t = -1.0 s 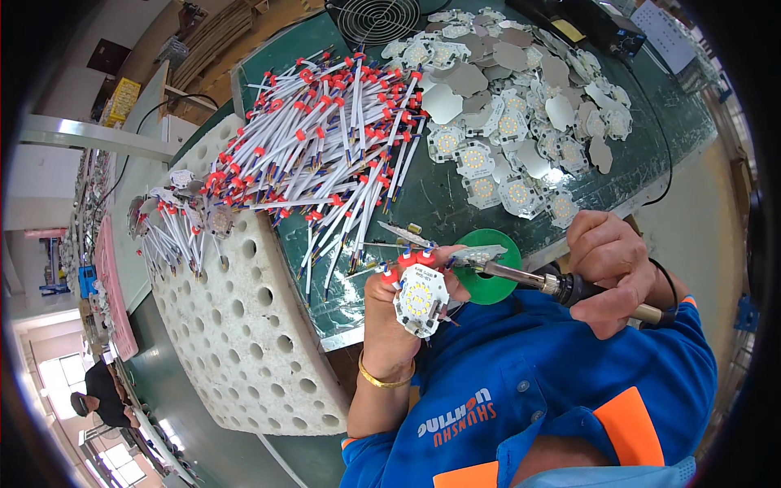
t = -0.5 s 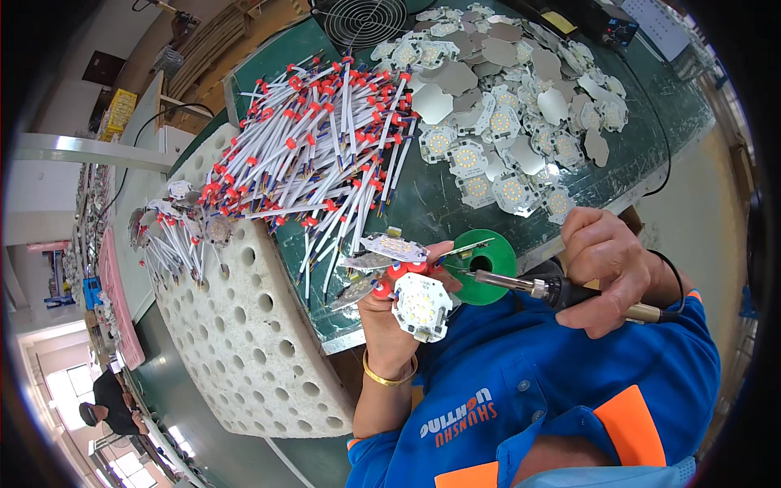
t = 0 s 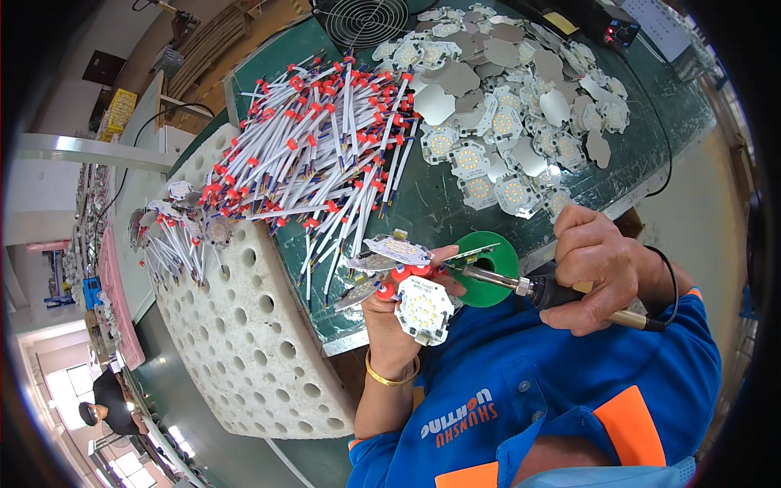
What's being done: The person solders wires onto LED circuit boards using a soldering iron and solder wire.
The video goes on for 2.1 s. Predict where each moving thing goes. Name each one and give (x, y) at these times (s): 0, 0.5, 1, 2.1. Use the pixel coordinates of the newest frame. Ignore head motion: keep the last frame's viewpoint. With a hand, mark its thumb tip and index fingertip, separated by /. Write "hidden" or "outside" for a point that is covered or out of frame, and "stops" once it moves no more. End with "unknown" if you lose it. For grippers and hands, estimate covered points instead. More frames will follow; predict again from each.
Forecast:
soldering iron: (545, 292) (540, 288) (543, 261) (461, 200)
bunch of LED boards with red-collared wires: (414, 287) (411, 284) (409, 277) (399, 249)
left hand: (435, 290)/(432, 254) (434, 289)/(430, 261) (437, 277)/(427, 247) (434, 252)/(424, 226)
right hand: (561, 315)/(557, 321) (556, 310)/(549, 316) (562, 276)/(551, 292) (480, 236)/(486, 222)

